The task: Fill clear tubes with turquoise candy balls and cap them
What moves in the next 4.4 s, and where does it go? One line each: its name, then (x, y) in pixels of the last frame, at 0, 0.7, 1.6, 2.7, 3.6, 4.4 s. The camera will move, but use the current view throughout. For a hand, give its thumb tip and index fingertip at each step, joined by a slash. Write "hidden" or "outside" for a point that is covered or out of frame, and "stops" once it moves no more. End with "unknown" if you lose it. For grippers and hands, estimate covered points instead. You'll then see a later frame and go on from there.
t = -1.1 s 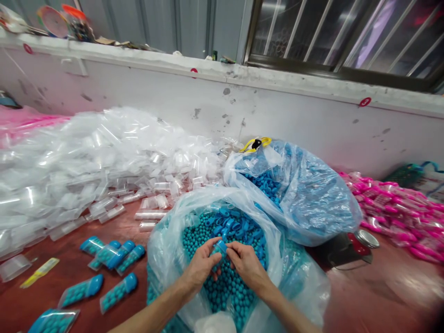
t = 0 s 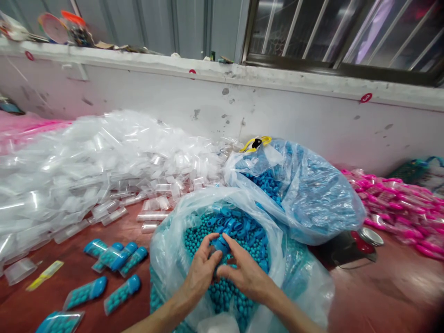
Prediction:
clear plastic candy tube: (219, 256) (226, 266) (124, 281) stops
blue tube cap: (221, 244) (226, 251) (140, 265) stops
blue tube cap: hidden hidden hidden (248, 247) (238, 241) (234, 247)
left hand: (223, 249)/(221, 237) (229, 251)/(228, 249) (196, 224)/(201, 223) unknown
right hand: (218, 270)/(221, 235) (210, 282)/(219, 242) (220, 250)/(215, 246) (256, 252)/(252, 247) (236, 247)/(235, 246) (240, 253)/(230, 243)

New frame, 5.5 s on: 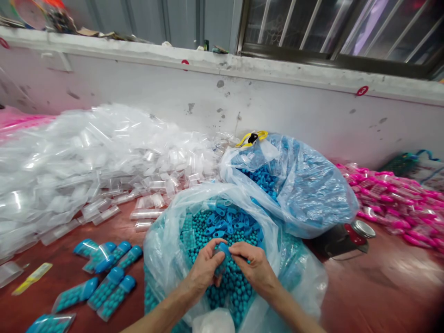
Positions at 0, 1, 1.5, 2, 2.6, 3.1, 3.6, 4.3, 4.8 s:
clear plastic candy tube: (220, 262) (215, 261) (220, 260) (222, 267) (214, 272) (117, 261) stops
blue tube cap: (223, 251) (217, 247) (220, 244) (220, 251) (211, 253) (124, 248) stops
left hand: (228, 250)/(227, 242) (219, 248)/(219, 241) (223, 251)/(223, 237) (224, 254)/(226, 251) (213, 252)/(216, 252) (163, 238)/(166, 225) (214, 253)/(219, 257) (240, 254)/(240, 254) (227, 252)/(228, 254)
right hand: (233, 254)/(224, 255) (233, 245)/(230, 238) (216, 288)/(221, 236) (213, 280)/(221, 246) (204, 293)/(210, 248) (184, 252)/(183, 232) (216, 253)/(216, 253) (258, 253)/(254, 231) unknown

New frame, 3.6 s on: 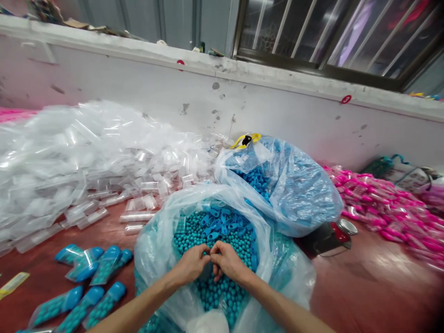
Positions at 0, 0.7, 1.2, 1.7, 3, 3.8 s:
clear plastic candy tube: (207, 267) hidden hidden hidden (211, 257) (219, 257)
blue tube cap: hidden hidden hidden hidden (234, 239) (225, 245)
left hand: (208, 255)/(213, 259) (234, 256)/(234, 255) (221, 254)/(222, 256) (215, 250)/(217, 248) (216, 247)/(215, 249) (224, 252)/(225, 245)
right hand: (210, 255)/(210, 255) (251, 254)/(247, 232) unknown

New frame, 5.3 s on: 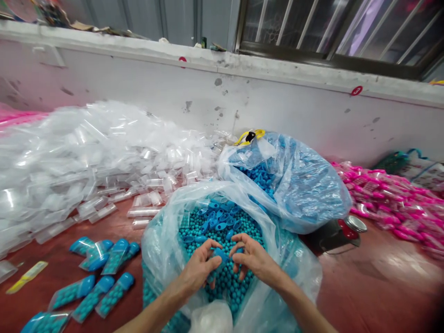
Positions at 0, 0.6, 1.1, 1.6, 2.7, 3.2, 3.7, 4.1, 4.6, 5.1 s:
clear plastic candy tube: (215, 268) (218, 260) (220, 268) (219, 265) (121, 259) (116, 278) stops
blue tube cap: (220, 256) (218, 247) (219, 251) (218, 251) (136, 249) (127, 265) stops
left hand: (224, 255)/(222, 250) (223, 250)/(222, 236) (226, 256)/(227, 250) (226, 255)/(223, 244) (138, 250)/(138, 241) (187, 231)/(193, 225) (198, 222)/(203, 214) (198, 222)/(200, 213) (204, 258)/(218, 248) (225, 247)/(225, 241)
right hand: (232, 257)/(231, 243) (212, 286)/(217, 234) (214, 287)/(218, 241) (217, 290)/(219, 242) (225, 273)/(217, 257) (193, 239)/(190, 243) (243, 233)/(240, 232) (247, 229)/(241, 225) (236, 262)/(227, 251) (228, 254)/(227, 248)

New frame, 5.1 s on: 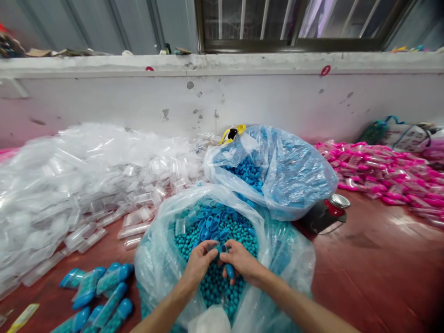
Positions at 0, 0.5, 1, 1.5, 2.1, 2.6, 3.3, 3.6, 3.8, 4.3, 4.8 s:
clear plastic candy tube: (214, 250) (216, 249) (219, 249) (219, 251) (221, 249) (219, 254) (218, 259) (218, 258) (218, 261) (229, 249) (219, 262)
blue tube cap: (230, 270) (230, 262) (230, 254) (230, 247) (226, 240) (224, 246) (220, 248) (216, 243) (217, 245) (235, 236) (218, 245)
left hand: (217, 250)/(218, 244) (227, 252)/(233, 252) (234, 252)/(232, 251) (231, 253)/(227, 252) (228, 245)/(225, 239) (225, 247)/(222, 233) (224, 250)/(223, 243) unknown
right hand: (221, 257)/(220, 251) (242, 248)/(235, 234) (237, 244)/(229, 235) (235, 249)/(225, 245) (231, 244)/(229, 244) (230, 250)/(225, 255) (228, 246)/(224, 233) (213, 280)/(216, 235) (213, 270)/(215, 238) (225, 261)/(231, 228) (209, 282)/(215, 243)

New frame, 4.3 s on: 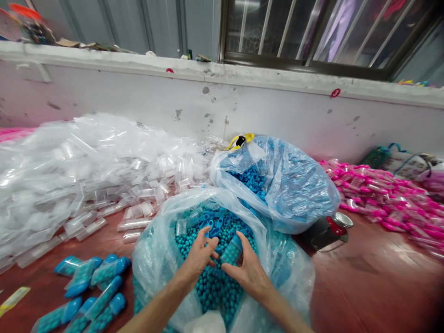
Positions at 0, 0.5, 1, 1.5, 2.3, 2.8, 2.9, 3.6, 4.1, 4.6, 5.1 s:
clear plastic candy tube: (230, 253) (221, 265) (156, 255) hidden hidden hidden hidden hidden hidden hidden hidden
blue tube cap: (237, 241) (221, 248) (165, 247) hidden hidden hidden hidden hidden hidden hidden hidden
plastic bag of turquoise candy balls: (218, 264) (218, 264) (218, 264) (214, 256) (218, 256) (214, 254) stops
left hand: (219, 238)/(213, 228) (230, 249)/(229, 247) (183, 250)/(183, 237) unknown
right hand: (226, 265)/(233, 233) (209, 284)/(217, 245) (276, 267)/(278, 247) (281, 251)/(281, 242) (281, 250)/(275, 245) (197, 253)/(195, 247) (198, 251)/(198, 243) (250, 245)/(247, 243) (235, 247)/(229, 248) (207, 248)/(204, 248) (239, 235)/(236, 237)

